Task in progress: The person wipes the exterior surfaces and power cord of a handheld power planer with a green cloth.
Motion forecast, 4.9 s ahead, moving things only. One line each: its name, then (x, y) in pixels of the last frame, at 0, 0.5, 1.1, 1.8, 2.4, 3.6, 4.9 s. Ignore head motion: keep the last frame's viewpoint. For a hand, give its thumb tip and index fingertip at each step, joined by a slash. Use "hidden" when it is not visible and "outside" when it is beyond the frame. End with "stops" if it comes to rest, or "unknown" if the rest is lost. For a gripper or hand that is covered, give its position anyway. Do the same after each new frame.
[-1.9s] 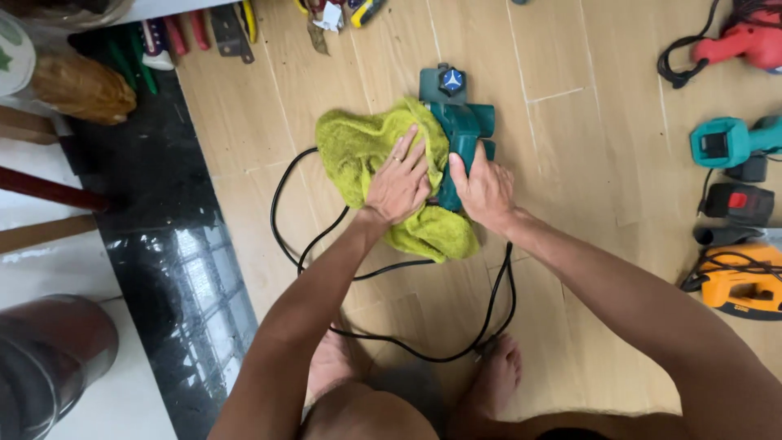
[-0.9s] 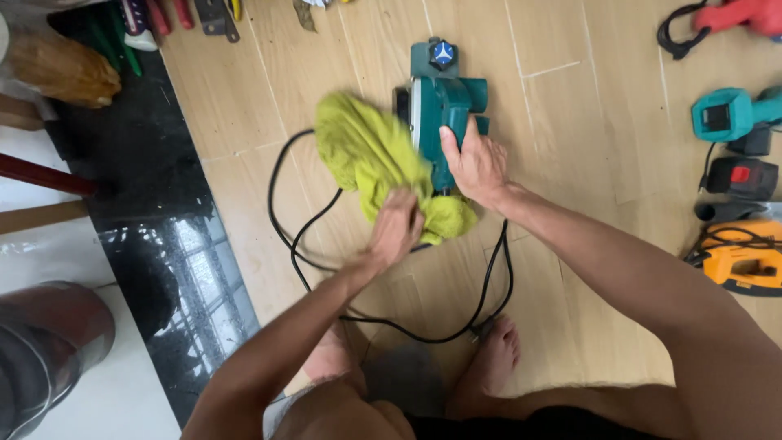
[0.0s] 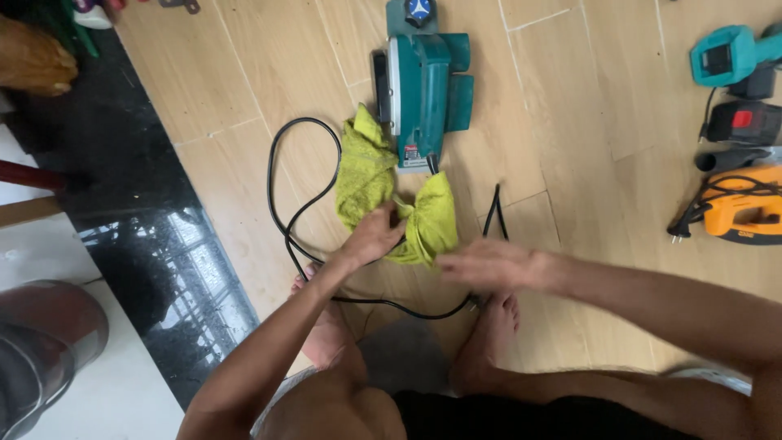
teal corded power planer: (423, 86) (423, 86) (423, 86) (423, 86) (423, 86) (444, 86) (425, 80)
green cleaning cloth: (391, 196) (400, 199) (392, 197) (398, 191) (408, 194) (400, 201) (473, 170)
left hand: (409, 223)/(398, 211) (407, 198)/(417, 218) (435, 221)/(420, 204) (391, 178)/(387, 169) (416, 196)/(417, 186) (458, 106)/(473, 64) (432, 105)/(385, 57)
right hand: (472, 251)/(454, 258) (461, 222)/(461, 195) (472, 193)/(470, 155) (423, 201)/(428, 195) (457, 157)/(460, 173) (425, 223)/(399, 198) (475, 155)/(467, 134)

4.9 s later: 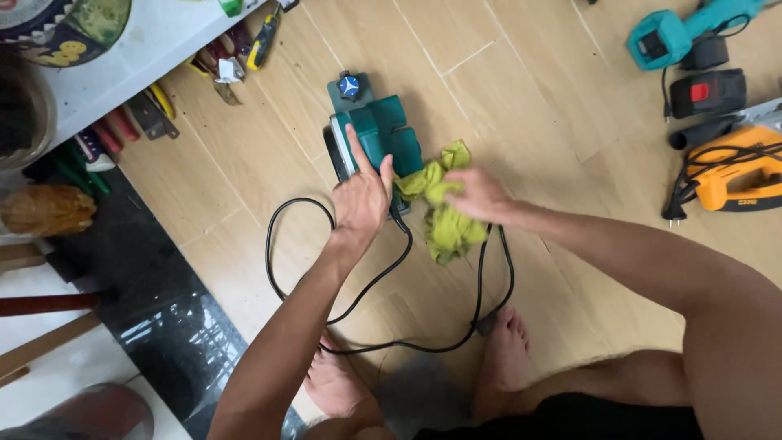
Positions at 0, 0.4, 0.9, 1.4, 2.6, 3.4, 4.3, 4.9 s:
teal corded power planer: (373, 144) (373, 140) (370, 138) (373, 139) (371, 143) (369, 141) (415, 183) (418, 182)
green cleaning cloth: (447, 205) (443, 193) (441, 191) (444, 183) (427, 160) (423, 139) (399, 105) (430, 77)
left hand: (389, 160)/(339, 130) (395, 158)/(343, 127) (395, 157)/(343, 126) (396, 158)/(345, 126) (405, 159)/(353, 126) (404, 151)/(392, 157) (424, 250)/(408, 230) (413, 254)/(405, 238)
right hand: (446, 192)/(435, 174) (423, 140)/(418, 103) (427, 151)/(404, 111) (440, 131)/(431, 102) (414, 96)/(403, 79) (415, 78)/(413, 62) (415, 60)/(393, 74) (468, 20)/(451, 40)

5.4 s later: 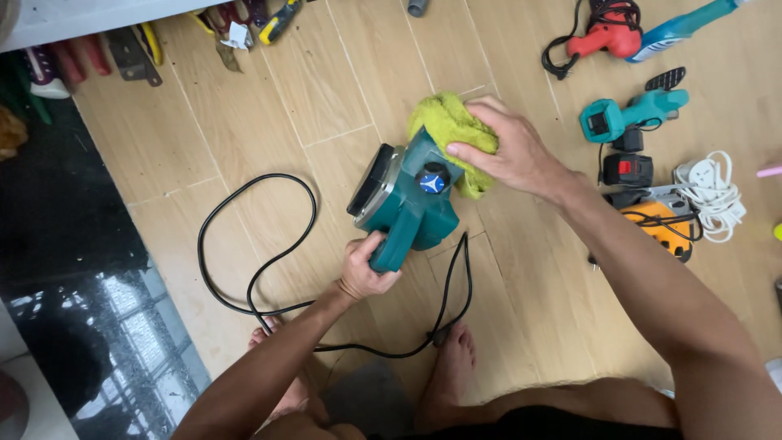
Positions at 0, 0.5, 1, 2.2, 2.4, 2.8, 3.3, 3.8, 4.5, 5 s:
teal corded power planer: (411, 199) (414, 206) (425, 202) (412, 191) (417, 187) (419, 191) (418, 183) (418, 184) (421, 172) (419, 172)
green cleaning cloth: (455, 130) (444, 138) (509, 123) (484, 139) (488, 159) (480, 159) (475, 185) (461, 194) (429, 191) (420, 199)
left hand: (397, 260)/(391, 248) (397, 258)/(395, 243) (399, 260)/(395, 245) (404, 258)/(396, 240) (407, 257)/(399, 239) (413, 257)/(403, 238) (414, 246)/(404, 229) (416, 246)/(404, 228) (422, 243)/(408, 222) (424, 244)/(407, 219)
right hand: (453, 148)/(460, 118) (470, 178)/(468, 153) (558, 118)/(577, 97) (485, 143)/(491, 111) (485, 154)/(490, 120) (473, 178)/(478, 153) (479, 201)/(471, 180) (474, 218)/(454, 186) (446, 228)/(425, 177) (440, 232)/(420, 185)

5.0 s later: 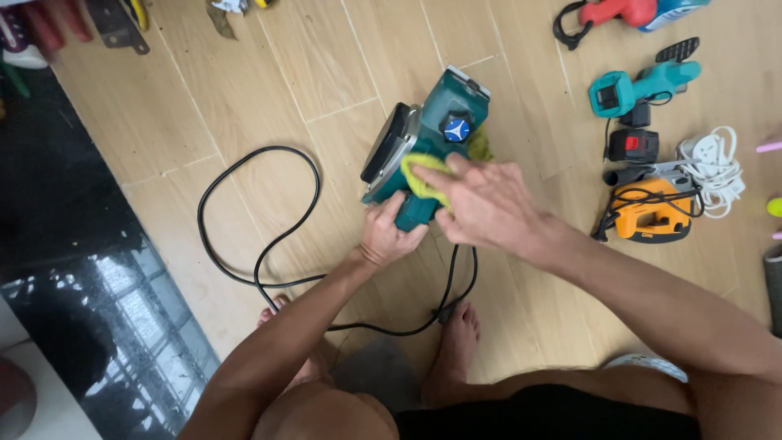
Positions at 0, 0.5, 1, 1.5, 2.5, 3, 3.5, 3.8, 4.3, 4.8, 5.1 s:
teal corded power planer: (423, 147) (419, 149) (422, 151) (423, 152) (413, 163) (414, 163) (407, 152) (411, 148) (407, 142) stops
green cleaning cloth: (428, 174) (496, 148) (509, 175) (490, 174) (457, 183) (461, 170) (411, 103) (398, 95) (427, 118) (404, 112) (420, 122)
left hand: (427, 220)/(410, 196) (424, 212)/(412, 194) (425, 212)/(414, 195) (427, 212)/(415, 198) (430, 221)/(414, 198) (431, 221)/(417, 199) (430, 205)/(414, 186) (428, 201)/(412, 182) stops
right hand: (449, 208)/(428, 159) (527, 151)/(528, 134) (541, 185)/(494, 139) (510, 156)/(511, 139) (410, 133)/(426, 131) (415, 111)/(424, 84) (415, 126)/(411, 115) (392, 130)/(394, 95) (454, 135)/(459, 119) (429, 150)/(423, 117) (450, 156)/(442, 128)

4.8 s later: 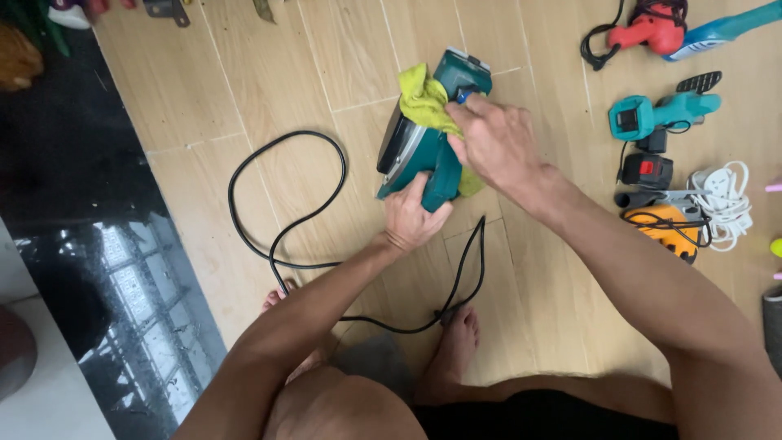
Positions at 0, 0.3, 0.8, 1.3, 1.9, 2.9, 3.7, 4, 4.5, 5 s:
teal corded power planer: (430, 137) (433, 135) (431, 125) (441, 135) (437, 147) (448, 145) (447, 151) (446, 150) (441, 140) (443, 144)
green cleaning cloth: (430, 105) (445, 117) (543, 168) (521, 96) (465, 105) (531, 93) (506, 122) (507, 136) (497, 132) (497, 135)
left hand: (447, 198)/(434, 178) (449, 194)/(434, 173) (447, 189)/(431, 170) (447, 204)/(434, 182) (449, 214)/(437, 189) (449, 219)/(437, 194) (444, 221)/(433, 194) (443, 219)/(432, 193) (442, 215)/(431, 191) (443, 213)/(432, 188)
right hand: (452, 144)/(449, 112) (471, 153)/(466, 124) (567, 143)/(566, 121) (519, 83)/(525, 66) (438, 118)/(463, 60) (525, 56)/(556, 15) (504, 99)/(514, 117) (519, 121)/(511, 124) (510, 125)/(496, 122) (508, 123)/(496, 124)

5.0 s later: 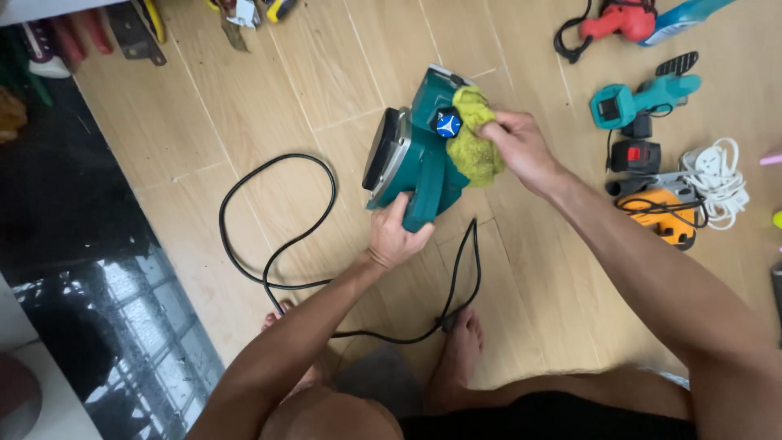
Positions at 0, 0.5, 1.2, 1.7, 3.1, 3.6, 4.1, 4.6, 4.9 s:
teal corded power planer: (423, 149) (425, 147) (429, 161) (429, 157) (431, 172) (427, 161) (425, 159) (420, 147) (419, 145)
green cleaning cloth: (474, 137) (483, 151) (451, 90) (461, 97) (469, 93) (498, 112) (485, 124) (466, 115) (476, 147)
left hand: (429, 217)/(416, 193) (430, 215)/(415, 193) (433, 225)/(417, 198) (430, 219)/(416, 196) (426, 231)/(415, 210) (425, 230)/(413, 209) (425, 231)/(413, 210) (426, 222)/(411, 198) (425, 207)/(411, 187)
right hand: (483, 125)/(472, 127) (485, 134)/(482, 146) (467, 86)/(471, 88) (436, 95)/(459, 94) (462, 94)/(479, 87) (506, 86)/(499, 98) (479, 112)/(487, 116) (463, 134)/(465, 125) (480, 149)/(476, 141)

